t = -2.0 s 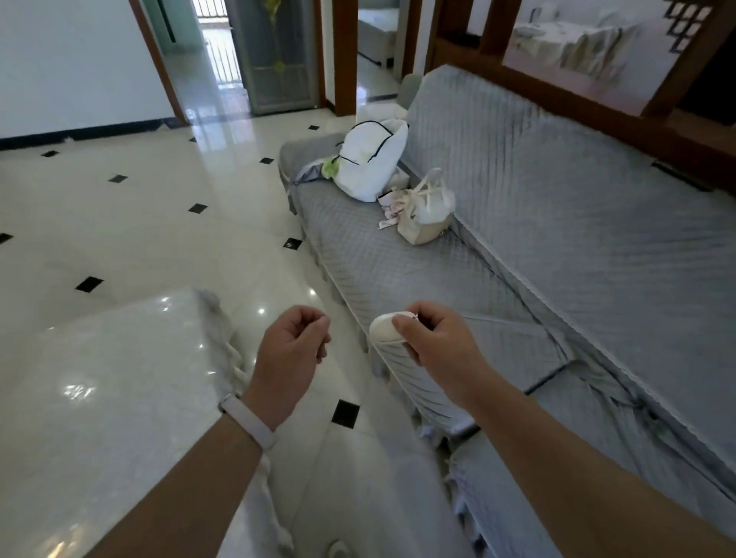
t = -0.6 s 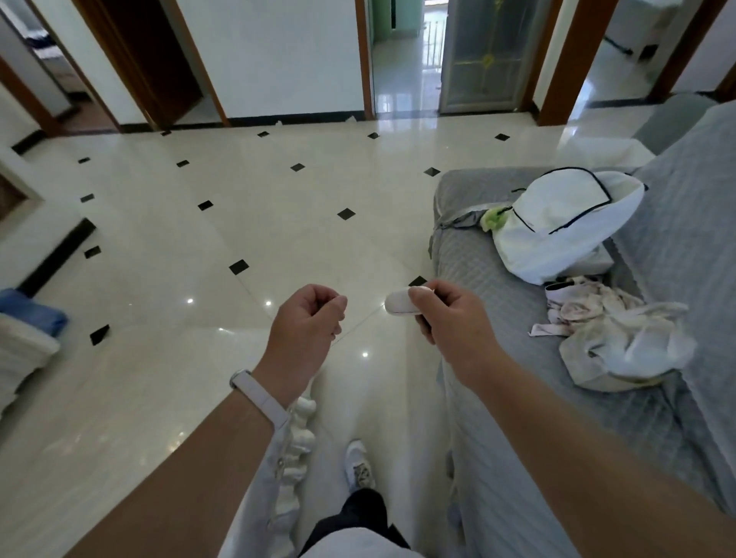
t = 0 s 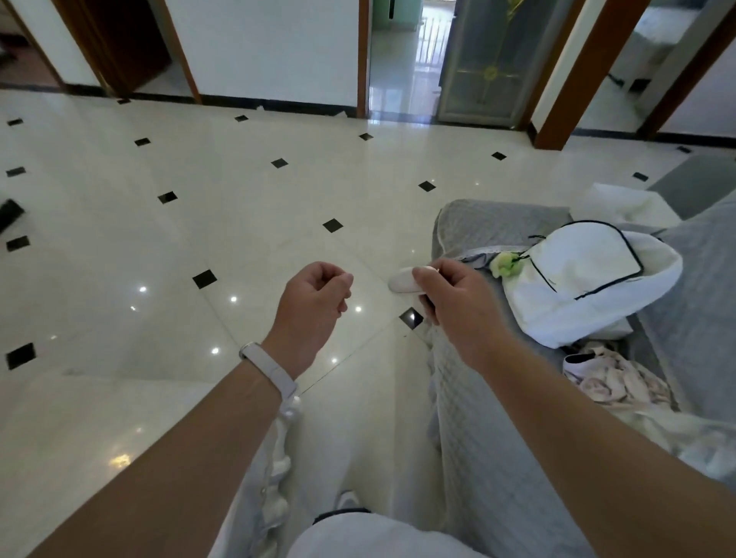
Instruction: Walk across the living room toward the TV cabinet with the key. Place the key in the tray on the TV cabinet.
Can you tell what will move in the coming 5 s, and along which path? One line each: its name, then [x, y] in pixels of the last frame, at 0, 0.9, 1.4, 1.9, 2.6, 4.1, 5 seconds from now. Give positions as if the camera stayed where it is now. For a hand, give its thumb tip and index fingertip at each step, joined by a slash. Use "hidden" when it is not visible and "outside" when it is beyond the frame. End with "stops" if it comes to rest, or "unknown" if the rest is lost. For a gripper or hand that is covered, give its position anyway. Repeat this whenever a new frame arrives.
black keys with white oval fob: [408, 282] [316, 116] [237, 94] [86, 65] outside outside outside
left hand: [346, 277]/[347, 283] [275, 129]/[277, 133] [192, 109]/[196, 110] [43, 89]/[48, 88] outside outside outside
right hand: [417, 272]/[423, 293] [322, 107]/[333, 124] [241, 87]/[255, 100] [88, 55]/[110, 71] outside outside outside

